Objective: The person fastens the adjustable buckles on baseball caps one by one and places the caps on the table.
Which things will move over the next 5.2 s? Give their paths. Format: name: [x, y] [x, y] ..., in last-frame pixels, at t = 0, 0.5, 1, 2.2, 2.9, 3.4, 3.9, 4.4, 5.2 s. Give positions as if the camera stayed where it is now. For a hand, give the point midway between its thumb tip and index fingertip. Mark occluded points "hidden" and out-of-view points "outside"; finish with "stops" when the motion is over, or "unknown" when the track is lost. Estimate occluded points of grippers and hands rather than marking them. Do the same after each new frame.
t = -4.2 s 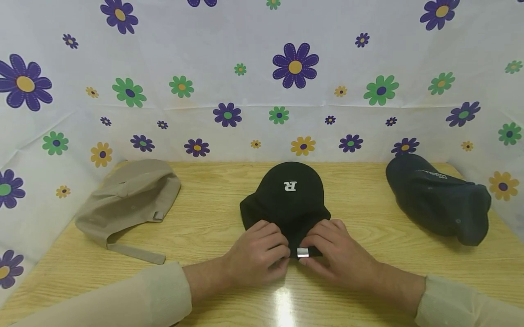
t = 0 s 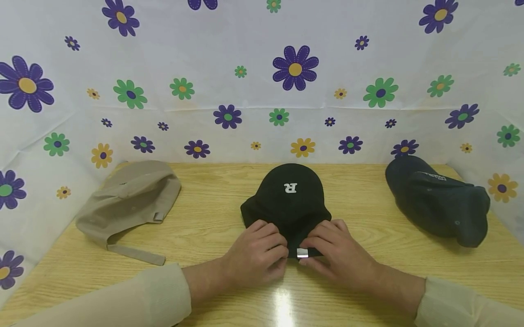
left hand: [275, 248] [275, 248] [271, 251] [272, 248] [269, 243] [278, 248] [286, 249] stops

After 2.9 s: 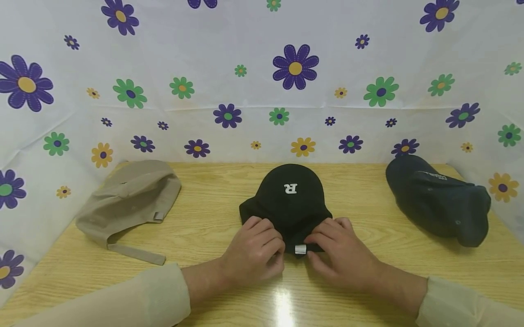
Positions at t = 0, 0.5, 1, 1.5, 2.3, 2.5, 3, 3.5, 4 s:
left hand: [269, 243] [278, 247] [286, 249] [284, 251] [282, 249] stops
right hand: [297, 243] [292, 246] [289, 252] [289, 251] [289, 252] [289, 252] [290, 252] [293, 252] [289, 251]

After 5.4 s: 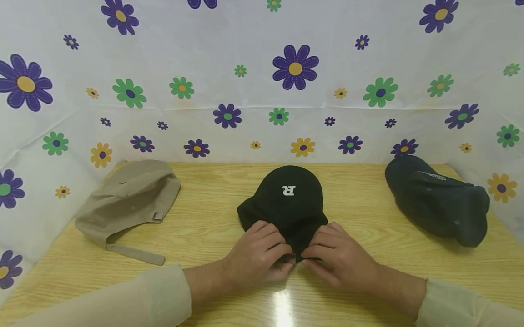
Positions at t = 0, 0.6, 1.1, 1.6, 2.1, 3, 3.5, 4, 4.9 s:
right hand: [291, 254] [300, 254] [304, 254] [307, 253] [308, 253] [298, 244] [297, 249] [300, 248] [309, 250]

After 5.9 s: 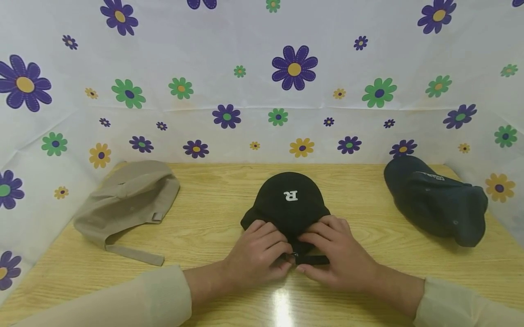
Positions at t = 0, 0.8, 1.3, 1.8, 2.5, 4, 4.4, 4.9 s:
black baseball cap with white R logo: [288, 210] [289, 213] [292, 214] [292, 214] [294, 213] [341, 194] [356, 192] [356, 194]
left hand: [281, 247] [284, 253] [285, 254] [286, 255] [285, 252] [207, 236] [174, 227] [139, 205]
right hand: [287, 249] [288, 254] [290, 258] [290, 255] [292, 252] [342, 226] [359, 222] [362, 222]

